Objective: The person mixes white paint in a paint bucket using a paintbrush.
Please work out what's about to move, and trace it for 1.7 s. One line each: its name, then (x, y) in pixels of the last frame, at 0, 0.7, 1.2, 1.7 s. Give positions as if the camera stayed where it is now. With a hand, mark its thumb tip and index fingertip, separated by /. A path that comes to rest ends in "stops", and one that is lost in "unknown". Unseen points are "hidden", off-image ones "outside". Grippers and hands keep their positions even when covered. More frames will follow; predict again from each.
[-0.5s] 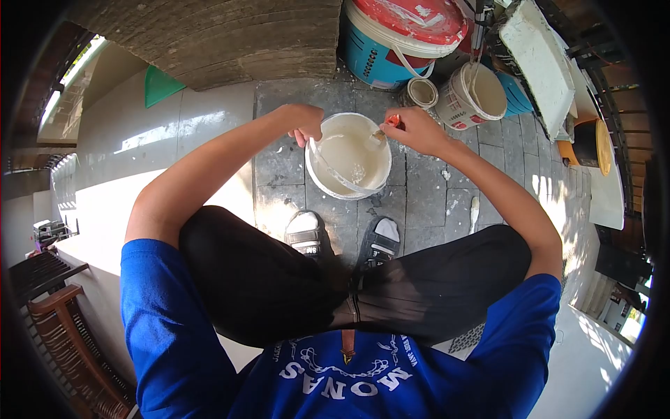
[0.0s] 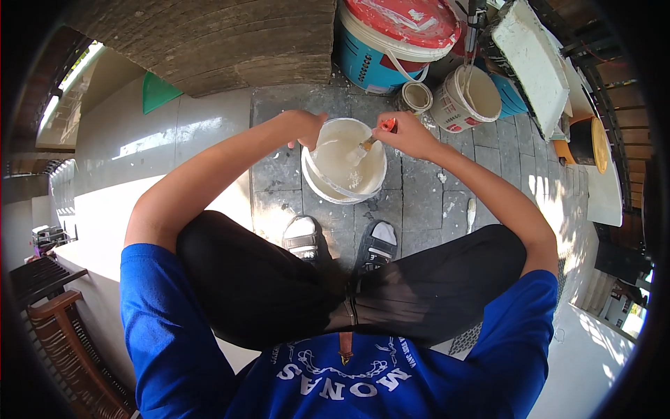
paintbrush with red-tipped handle: (370, 142) (358, 166) (344, 170) (349, 158)
left hand: (308, 150)/(318, 123) (311, 172)/(292, 147) (306, 162)/(290, 144) (301, 163)/(289, 145)
right hand: (377, 133)/(387, 135) (363, 168)/(368, 163) (351, 175)/(355, 168) (351, 157)/(360, 156)

